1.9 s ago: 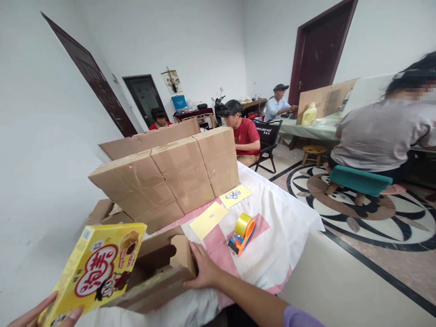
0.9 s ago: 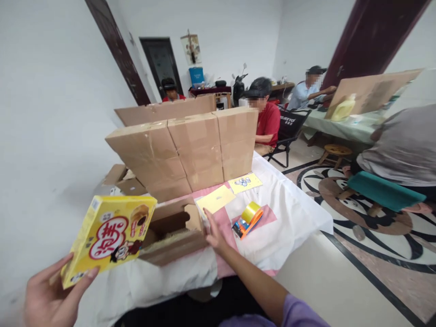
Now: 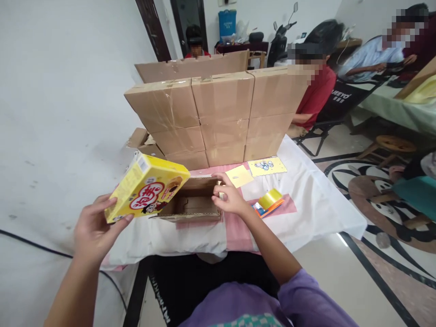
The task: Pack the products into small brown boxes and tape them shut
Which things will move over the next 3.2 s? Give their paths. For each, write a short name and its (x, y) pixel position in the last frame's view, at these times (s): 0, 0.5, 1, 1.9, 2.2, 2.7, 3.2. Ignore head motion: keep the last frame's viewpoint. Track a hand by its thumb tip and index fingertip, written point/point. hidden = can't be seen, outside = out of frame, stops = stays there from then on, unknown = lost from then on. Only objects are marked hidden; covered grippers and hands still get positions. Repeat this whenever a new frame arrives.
yellow snack box: (149, 189) (174, 183) (189, 194) (194, 200) (192, 201) (186, 193) (186, 193)
left hand: (132, 218)/(114, 205) (150, 200)/(143, 189) (167, 202)/(171, 192) (191, 205)/(198, 196) (184, 207)/(193, 197) (159, 206)/(155, 185) (167, 202)/(158, 187)
right hand: (213, 198)/(218, 201) (227, 201)/(227, 199) (227, 202)/(226, 200) (225, 203)/(225, 199) (224, 204)/(224, 198) (222, 196)/(225, 180) (214, 192)/(212, 177)

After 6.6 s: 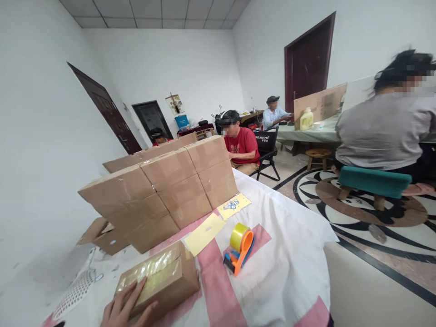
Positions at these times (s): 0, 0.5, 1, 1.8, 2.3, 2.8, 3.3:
orange tape dispenser with yellowish tape: (238, 248) (238, 248) (238, 248) (236, 246) (237, 263) (228, 284) (241, 272)

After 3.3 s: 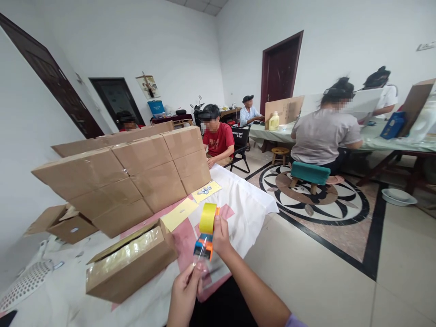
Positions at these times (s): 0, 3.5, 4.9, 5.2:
orange tape dispenser with yellowish tape: (206, 232) hidden (216, 206) (216, 206)
strip of clear tape: (202, 256) (160, 323) (111, 254) (109, 257)
left hand: (201, 263)/(200, 282) (153, 309)/(142, 293) (101, 268)/(99, 256) (108, 273)/(99, 258)

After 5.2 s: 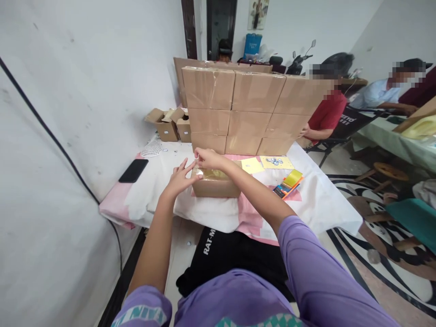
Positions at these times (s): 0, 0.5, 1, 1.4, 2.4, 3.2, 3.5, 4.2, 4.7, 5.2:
small white and blue sticker: hidden hidden hidden hidden hidden hidden (280, 160) (298, 154) (245, 177) (239, 172)
left hand: (201, 176)/(195, 163) (203, 180)/(198, 172) (201, 181)/(197, 171) (203, 182)/(202, 172) (200, 186)/(199, 171) (203, 184)/(201, 169) (199, 186)/(197, 171) (193, 185)/(192, 172) (190, 182)/(185, 171) (189, 182)/(186, 171)
right hand: (200, 163)/(195, 159) (198, 163)/(195, 158) (209, 166)/(214, 158) (235, 171)/(238, 159) (287, 163)/(283, 160) (284, 164)/(280, 160) (283, 163)/(279, 160) (299, 153)/(296, 154) (246, 175)/(246, 173) (241, 171)/(242, 170)

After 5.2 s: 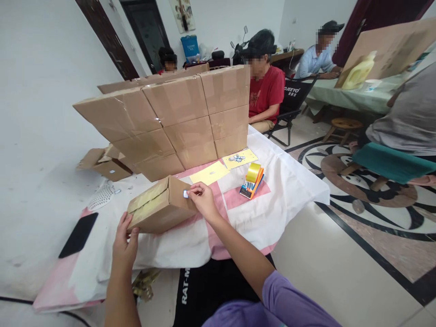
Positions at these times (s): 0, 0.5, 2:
left hand: (137, 227)/(132, 214) (138, 226)/(133, 214) (154, 223)/(148, 206)
right hand: (187, 192)/(191, 189) (188, 196)/(184, 194) (197, 201)/(199, 202)

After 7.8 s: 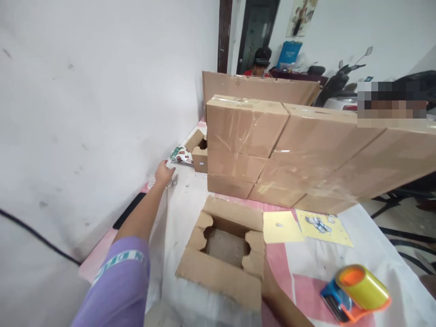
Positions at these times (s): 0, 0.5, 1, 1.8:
green and white product packet: (177, 155) (175, 149) (222, 250) (243, 316)
left hand: (174, 165)/(170, 161) (172, 153)/(169, 155) (158, 172)/(157, 173) (206, 236)/(199, 216)

